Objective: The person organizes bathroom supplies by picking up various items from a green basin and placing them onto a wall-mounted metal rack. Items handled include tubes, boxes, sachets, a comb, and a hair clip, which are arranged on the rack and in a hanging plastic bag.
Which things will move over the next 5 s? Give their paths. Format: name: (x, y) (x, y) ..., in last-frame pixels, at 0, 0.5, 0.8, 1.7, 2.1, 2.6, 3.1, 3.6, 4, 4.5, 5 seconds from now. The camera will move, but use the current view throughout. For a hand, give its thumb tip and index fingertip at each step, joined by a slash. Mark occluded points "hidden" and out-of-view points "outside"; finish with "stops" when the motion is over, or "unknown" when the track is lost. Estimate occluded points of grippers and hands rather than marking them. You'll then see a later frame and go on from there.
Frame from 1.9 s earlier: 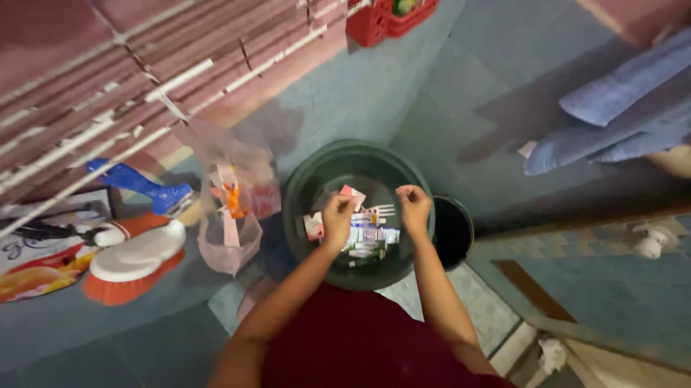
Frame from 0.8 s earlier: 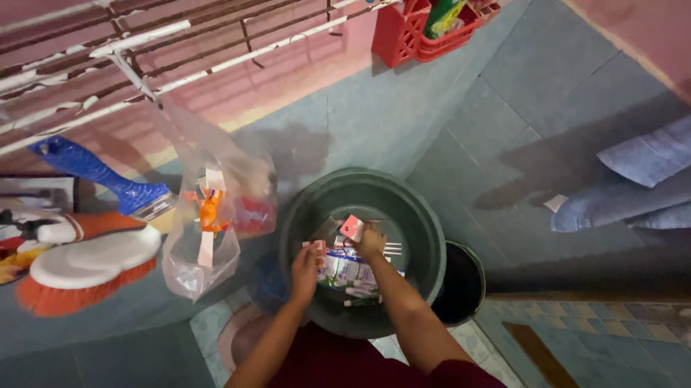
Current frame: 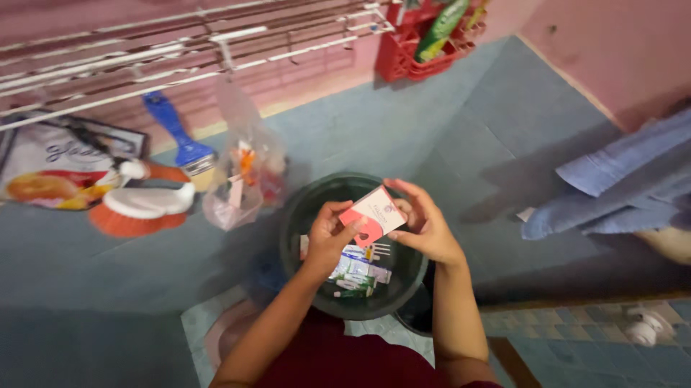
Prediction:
coral and white soap box: (373, 216) (258, 208) (139, 203) outside outside stops
pale pink and white soap box: (306, 247) (306, 247) (306, 247) (306, 247) (306, 247) (306, 247) (306, 247) (306, 247) (306, 247) (311, 237) (363, 212)
left hand: (360, 222)/(352, 205) (263, 223)/(233, 218) (136, 225)/(126, 218) outside outside outside (130, 253)/(120, 245) (302, 262)/(308, 257) (281, 275)/(282, 267) (285, 258)/(285, 250) (347, 234)/(340, 208)
right hand: (390, 235)/(395, 182) (273, 246)/(294, 165) (170, 241)/(137, 148) outside (15, 86)/(5, 46) (2, 81)/(12, 36) (236, 189)/(236, 164) (346, 257)/(349, 253) (311, 268)/(309, 240) (304, 248)/(312, 220) (361, 244)/(384, 199)

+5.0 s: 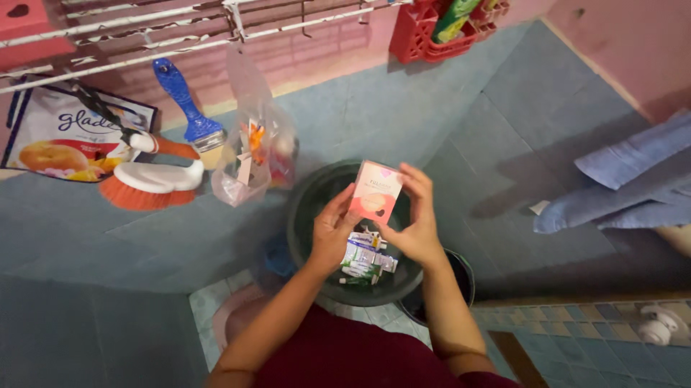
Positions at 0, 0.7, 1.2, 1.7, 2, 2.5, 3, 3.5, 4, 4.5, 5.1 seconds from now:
pale pink and white soap box: (376, 192) (219, 48) outside outside outside (104, 0) outside stops
white and green toothpaste tube: hidden hidden hidden hidden hidden hidden hidden hidden (358, 272) (358, 272) (358, 227)
left hand: (360, 212)/(353, 185) (172, 153)/(142, 115) outside outside outside outside outside (237, 201)/(223, 198) (330, 238)/(333, 231) (301, 264)/(301, 260) (340, 240)/(334, 221)
right hand: (375, 221)/(402, 175) (238, 115)/(255, 5) outside (96, 7)/outside (126, 21)/outside (134, 25)/outside (112, 1)/outside (305, 164)/(310, 159) (359, 247)/(361, 246) (355, 271)/(359, 265) (361, 234)/(359, 227)

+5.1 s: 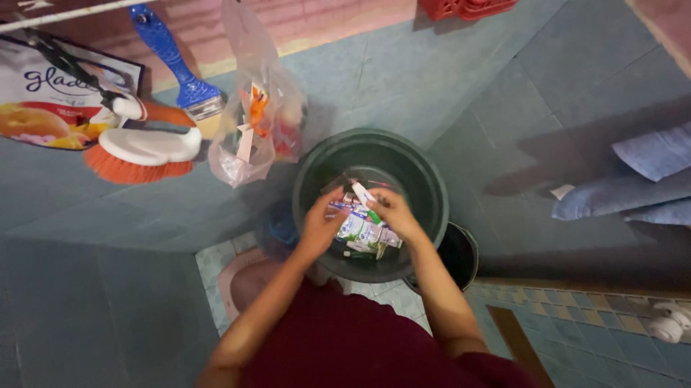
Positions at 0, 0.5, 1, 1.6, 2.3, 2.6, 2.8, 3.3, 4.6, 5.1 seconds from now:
white and green toothpaste tube: (366, 199) (392, 197) (355, 170) (193, 23) outside outside outside outside hidden hidden
left hand: (347, 213)/(341, 192) (382, 211)/(375, 191) (351, 187)/(331, 167) (210, 63)/(190, 10) outside outside outside outside (335, 205)/(335, 203) (325, 221)/(328, 217)
right hand: (369, 207)/(368, 200) (413, 197)/(407, 183) (362, 169)/(359, 159) (236, 51)/(231, 7) outside outside outside outside (368, 203)/(368, 202) (339, 251)/(347, 240)

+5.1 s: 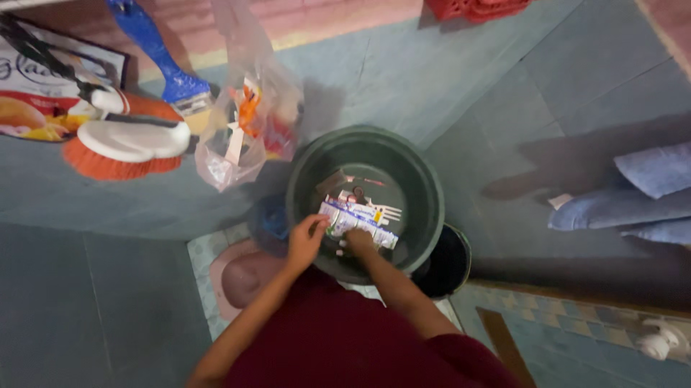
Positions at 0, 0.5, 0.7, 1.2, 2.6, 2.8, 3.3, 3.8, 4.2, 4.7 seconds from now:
white and green toothpaste tube: (345, 244) (354, 239) (367, 228) (405, 212) (339, 214) (271, 180) hidden outside outside outside
left hand: (323, 222)/(326, 219) (328, 216)/(331, 212) (342, 211)/(345, 208) (380, 207)/(384, 189) (344, 174)/(334, 148) (321, 160)/(304, 122) (247, 93)/(199, 27) (196, 92)/(177, 55) (200, 87)/(193, 59) (205, 82)/(201, 58)
right hand: (337, 252)/(345, 241) (350, 234)/(356, 226) (363, 216)/(368, 211) (424, 175)/(418, 178) (387, 205)/(386, 178) (362, 171)/(368, 147) outside outside outside outside

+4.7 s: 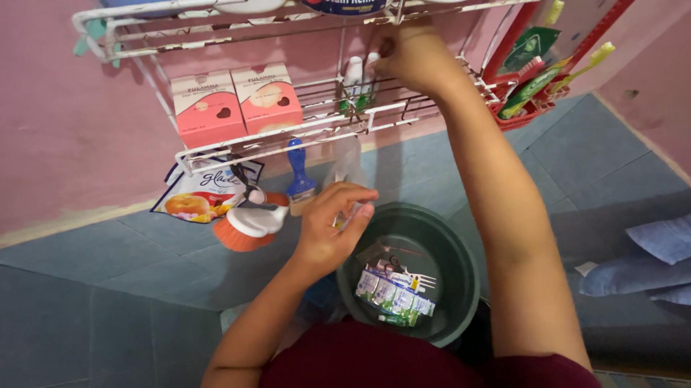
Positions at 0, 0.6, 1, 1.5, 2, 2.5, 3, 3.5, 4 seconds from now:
green toothpaste tube with white cap: (395, 320) (395, 320) (395, 320) (395, 320) (399, 312) (448, 280) (470, 292) (472, 287) (561, 147)
left hand: (369, 208)/(371, 195) (404, 239)/(407, 232) (394, 278)/(395, 273) (359, 296)/(363, 294) (362, 289)/(365, 287) (433, 294)/(430, 302) (456, 300)/(454, 309) (450, 281)/(446, 281) (428, 260)/(438, 245)
right hand: (373, 69)/(381, 50) (452, 160)/(464, 157) (410, 285)/(409, 282) (386, 334)/(391, 328) (391, 317)/(395, 312) (443, 285)/(445, 272) (455, 297)/(452, 287) (470, 294)/(470, 275) (555, 160)/(591, 156)

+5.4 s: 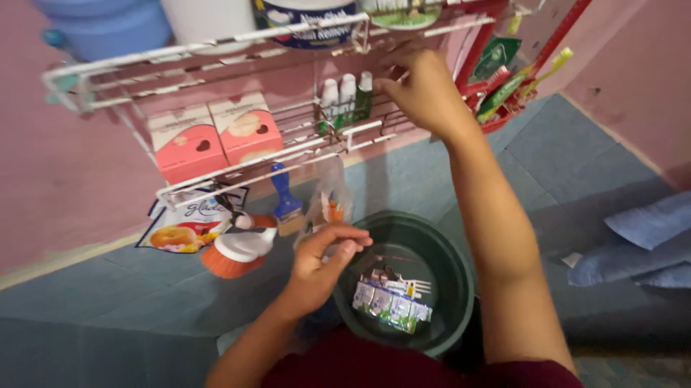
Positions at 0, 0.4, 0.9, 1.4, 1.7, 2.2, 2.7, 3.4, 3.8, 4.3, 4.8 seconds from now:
strip of Head & Shoulders shampoo sachets: (392, 305) (392, 305) (392, 305) (392, 305) (402, 320) (439, 318) (433, 341) outside (182, 347) (193, 243) (191, 241)
left hand: (354, 245)/(364, 236) (405, 283)/(402, 281) (375, 317)/(379, 314) (347, 343)/(350, 340) (351, 336)/(353, 333) (369, 302)/(395, 324) (407, 309)/(406, 288) outside/(227, 375) (79, 308)/(89, 274) (130, 206)/(133, 194) (166, 205)/(153, 192)
right hand: (378, 83)/(382, 64) (439, 228)/(447, 228) (407, 321)/(411, 315) (396, 323)/(396, 303) (394, 320)/(396, 312) (418, 306)/(421, 303) (452, 371)/(451, 359) (291, 327)/(269, 325) unknown

